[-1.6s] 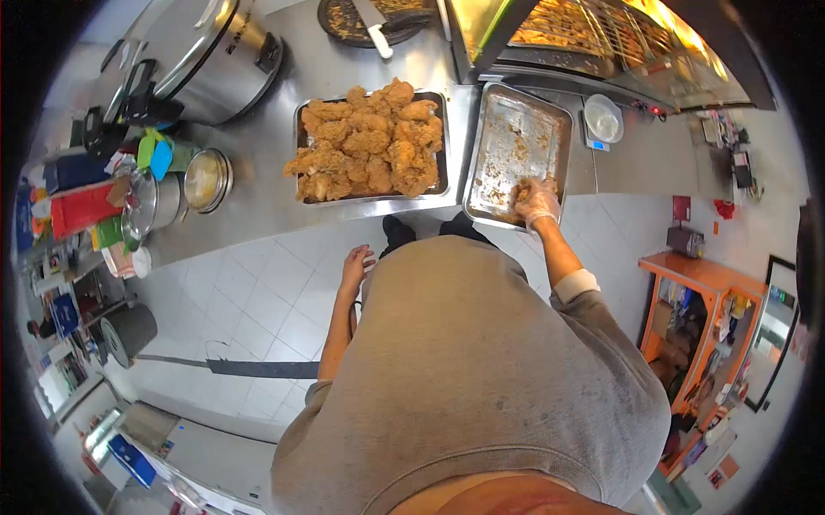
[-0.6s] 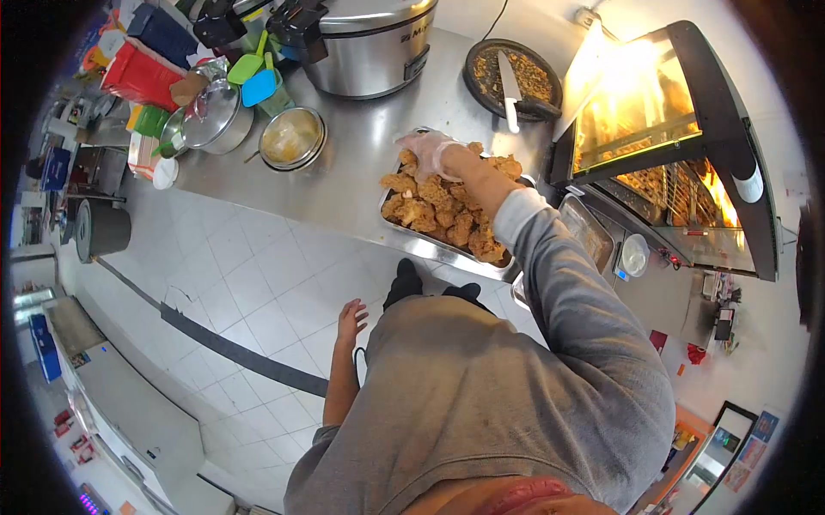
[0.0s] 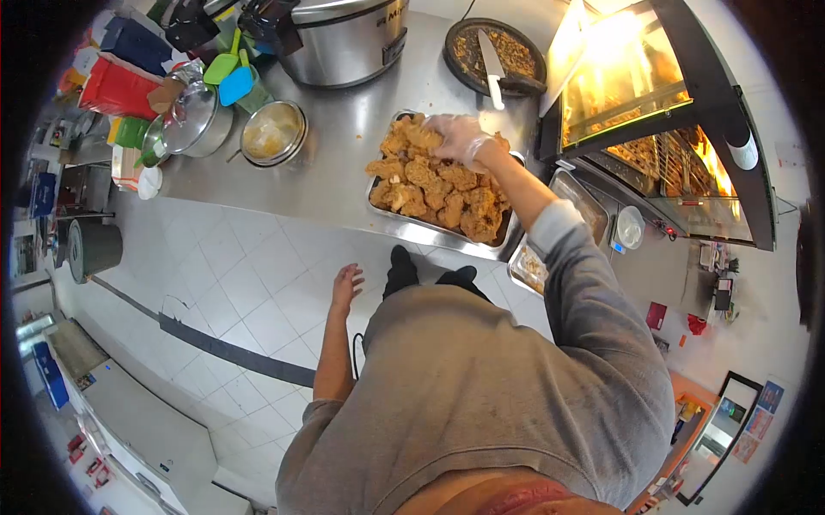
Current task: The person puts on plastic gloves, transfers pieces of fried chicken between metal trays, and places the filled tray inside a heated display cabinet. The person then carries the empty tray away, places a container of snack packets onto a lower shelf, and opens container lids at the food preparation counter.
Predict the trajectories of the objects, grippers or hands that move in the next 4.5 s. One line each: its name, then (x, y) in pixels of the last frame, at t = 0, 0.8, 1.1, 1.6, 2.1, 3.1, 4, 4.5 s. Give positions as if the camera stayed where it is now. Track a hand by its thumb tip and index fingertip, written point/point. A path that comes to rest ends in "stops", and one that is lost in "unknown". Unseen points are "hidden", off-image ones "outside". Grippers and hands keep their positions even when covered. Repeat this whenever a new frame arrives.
metal tray heaped with fried chicken: (441, 183) (446, 178) (442, 178) (438, 186) (436, 192) (600, 194) (628, 186) (642, 184)
left hand: (353, 266)/(357, 265) (353, 192)/(358, 188) (366, 190)/(370, 185) (369, 196)/(370, 191) (377, 209)/(375, 211) (608, 281)/(606, 271) (647, 257)/(643, 247) (656, 238)/(650, 233)
right hand: (436, 151)/(429, 123) (517, 196)/(523, 182) (518, 214)/(520, 211) (523, 206)/(517, 217) (518, 206)/(517, 216) (663, 177)/(660, 176) (671, 216)/(659, 209) (675, 205)/(671, 203)

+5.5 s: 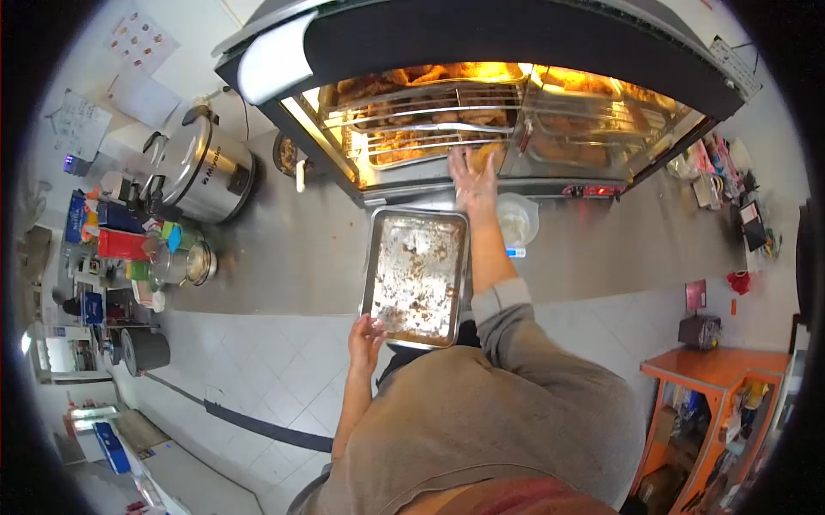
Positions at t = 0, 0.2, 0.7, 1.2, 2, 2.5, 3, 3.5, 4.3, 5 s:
empty metal tray with crumbs: (415, 277) (415, 277) (415, 277) (415, 277) (415, 277) (415, 277) (415, 277) (362, 317) (141, 369) (100, 338)
piece of fried chicken: (487, 156) (483, 156) (446, 119) hidden hidden hidden hidden hidden hidden hidden
sliding glass cabinet door: (586, 133) (586, 133) (586, 133) (586, 133) (584, 127) (449, 130) (416, 126) (416, 126) hidden hidden
left hand: (363, 319)/(368, 315) (371, 330)/(376, 328) (362, 325)/(369, 323) (351, 342)/(358, 339) (364, 349)/(369, 346) (376, 362)/(379, 353) (356, 439)/(372, 442) (277, 415)/(280, 413) (265, 494)/(271, 492) (147, 381)/(152, 382)
right hand: (488, 161)/(464, 155) (482, 160)/(474, 158) (441, 125)/(439, 111) (431, 137)/(427, 116) (496, 147)/(524, 142) (382, 176)/(389, 153) (451, 279)/(478, 269) (402, 358)/(406, 357) (154, 369)/(156, 358) (105, 337)/(108, 328)

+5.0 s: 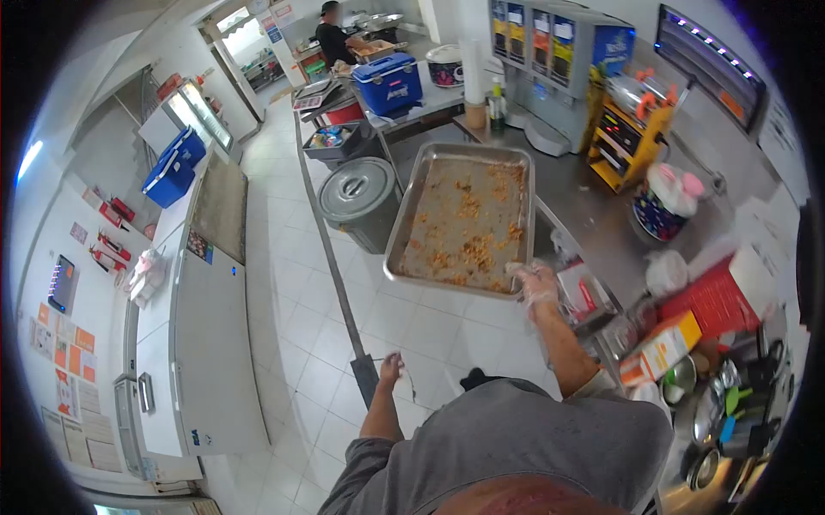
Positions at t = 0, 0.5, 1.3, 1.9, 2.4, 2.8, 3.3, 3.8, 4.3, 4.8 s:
empty metal tray with crumbs: (463, 219) (401, 74) (411, 50) (413, 57) (409, 59) (409, 59) (409, 59) (409, 59) hidden hidden
gray bin of snack packets: (335, 139) (335, 139) (335, 139) (335, 139) (335, 139) (335, 139) (330, 138) (356, 173) (374, 189) (398, 213)
left hand: (399, 353)/(398, 353) (332, 330)/(337, 334) (361, 74)/(358, 82) (366, 74)/(359, 80) (372, 80)/(363, 85) (339, 163)/(338, 175) (377, 233)/(383, 245) (314, 181)/(307, 184) (342, 172)/(342, 182) (362, 209)/(367, 215)
right hand: (510, 270)/(527, 263) (429, 84)/(441, 88) (415, 55)/(417, 56) (421, 60)/(420, 62) (363, 21)/(365, 25) (341, 119)/(338, 126) (345, 135)/(349, 140) (370, 175)/(374, 180) (404, 194)/(405, 196) (420, 181)/(430, 185)

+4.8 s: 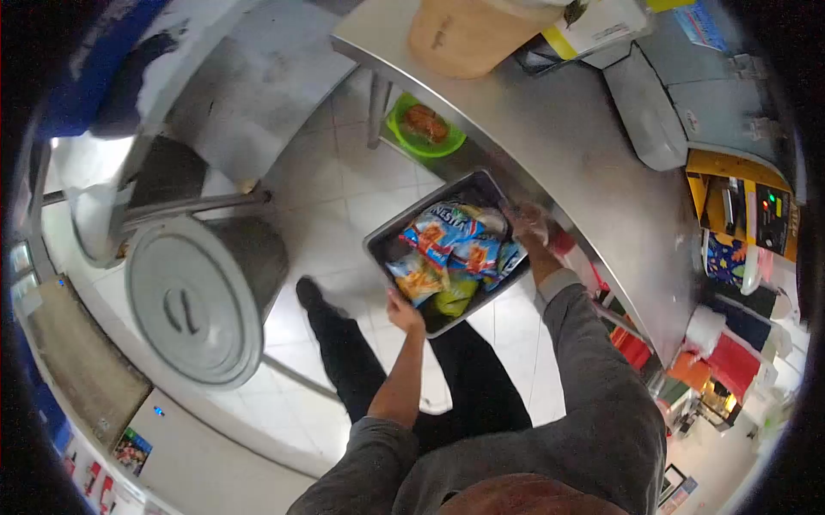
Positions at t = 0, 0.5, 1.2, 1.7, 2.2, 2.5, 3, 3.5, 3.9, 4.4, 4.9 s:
gray bin of snack packets: (449, 252) (546, 220) (546, 220) (546, 220) (546, 220) (546, 220) hidden hidden hidden hidden hidden
left hand: (391, 291)/(400, 291) (504, 244)/(505, 254) (549, 466)/(545, 465) (630, 499)/(617, 492) (660, 471)/(647, 470) (708, 419)/(708, 410) (705, 358)/(702, 345) (726, 374)/(728, 369) (728, 365)/(728, 362) (728, 364)/(727, 360) (731, 371)/(734, 367)
right hand: (517, 210)/(529, 209) (519, 281)/(534, 273) (566, 449)/(564, 445) (630, 484)/(629, 480) (652, 472)/(650, 467) (662, 462)/(663, 455) (697, 416)/(695, 411) (702, 395)/(697, 389) (715, 399)/(717, 397) (718, 385)/(722, 377) (726, 380)/(731, 375)

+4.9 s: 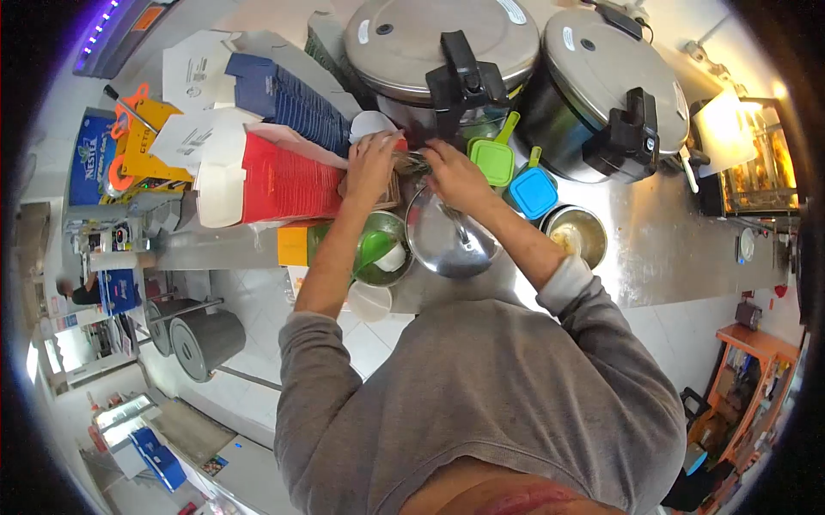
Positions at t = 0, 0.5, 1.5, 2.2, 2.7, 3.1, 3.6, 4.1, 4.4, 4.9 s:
steel pot with lid: (452, 232) (452, 232) (452, 232) (452, 232) (454, 229) (462, 257) stops
white plastic cup: (370, 300) (370, 300) (370, 300) (370, 300) (370, 300) (369, 305) (329, 344) (285, 242) (281, 246) (270, 262)
silver foil bag: (411, 165) (403, 169) (367, 145) (399, 159) stops
left hand: (398, 154)/(398, 142) (377, 214)/(371, 201) (376, 214)/(374, 209) (384, 234)/(366, 216) (416, 246)/(406, 235) (364, 317)/(351, 322) (330, 357)/(323, 356) (284, 251)/(291, 260) (278, 259)/(279, 265) (372, 287)/(365, 273)
right hand: (429, 175)/(431, 150) (397, 160)/(408, 164) (359, 167)/(356, 151) (396, 167)/(409, 137) (475, 221)/(503, 205) (488, 249)/(506, 232) (485, 248)/(505, 227) (487, 247)/(505, 226) (497, 202)/(518, 180) (494, 195)/(485, 139)

